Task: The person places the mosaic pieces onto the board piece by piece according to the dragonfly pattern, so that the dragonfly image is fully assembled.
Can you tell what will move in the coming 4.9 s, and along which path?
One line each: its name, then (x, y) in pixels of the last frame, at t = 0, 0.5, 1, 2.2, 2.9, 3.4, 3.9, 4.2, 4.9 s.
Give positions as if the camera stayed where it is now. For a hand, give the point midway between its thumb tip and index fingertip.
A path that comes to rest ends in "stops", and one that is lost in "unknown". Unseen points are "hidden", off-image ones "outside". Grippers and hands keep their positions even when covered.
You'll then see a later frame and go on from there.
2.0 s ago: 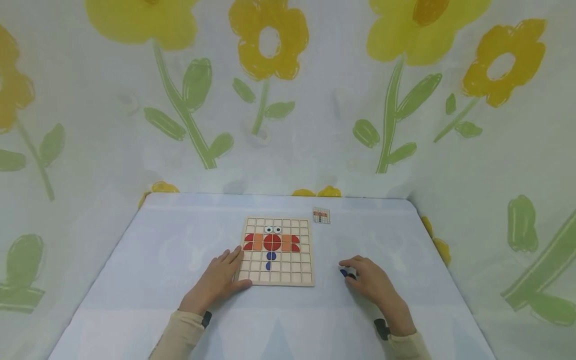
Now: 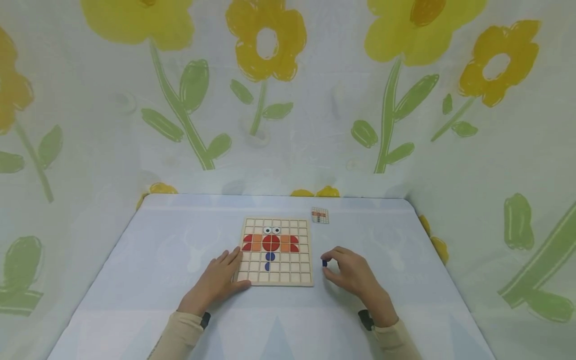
blue semicircle mosaic piece: (325, 263) (304, 258) (279, 262) (272, 266) stops
right hand: (322, 266) (300, 261) (275, 264) (269, 271) (268, 269) (270, 270) (305, 260) (335, 264) (358, 274)

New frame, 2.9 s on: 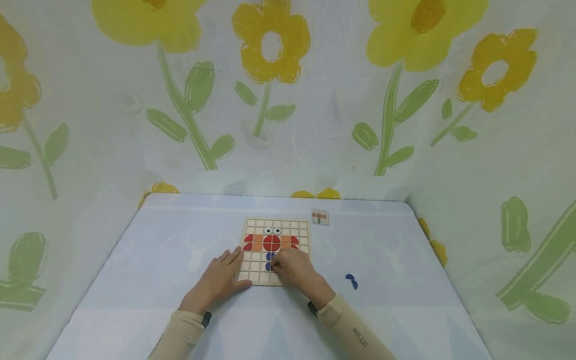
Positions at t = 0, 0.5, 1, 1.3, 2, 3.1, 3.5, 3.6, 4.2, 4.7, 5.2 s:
blue semicircle mosaic piece: (350, 277) (350, 277) (350, 277) (350, 277) (350, 277) (348, 274) (347, 275) (347, 275) (342, 271) (319, 267) (297, 273)
right hand: (269, 269) (271, 270) (306, 260) (335, 264) (358, 274) (343, 280) (344, 281) (344, 281) (339, 275) (316, 271) (293, 277)

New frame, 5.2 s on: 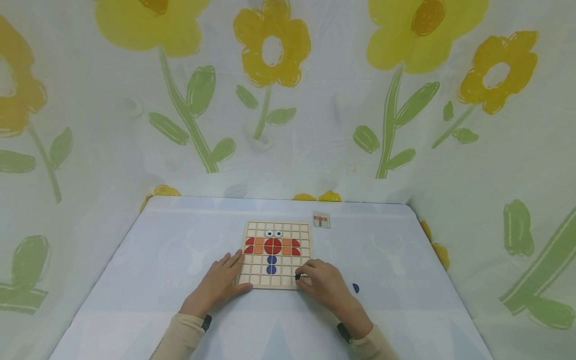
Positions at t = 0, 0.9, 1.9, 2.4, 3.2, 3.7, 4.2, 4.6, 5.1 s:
blue semicircle mosaic piece: (298, 276) (268, 279) stops
right hand: (293, 280) (263, 283) (263, 283) (263, 283) (294, 262) (317, 264) (343, 271) (355, 283) (358, 289)

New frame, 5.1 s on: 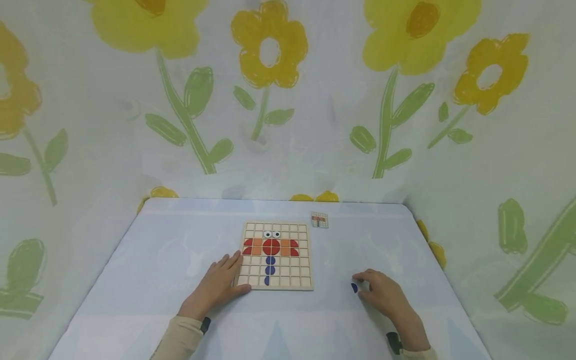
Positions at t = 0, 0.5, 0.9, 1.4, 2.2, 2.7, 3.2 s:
blue semicircle mosaic piece: (355, 288) (353, 286) (352, 284) (345, 269) (319, 265) (293, 272) hidden
right hand: (356, 289) (353, 290) (349, 289) (342, 273) (316, 268) (290, 275) unknown

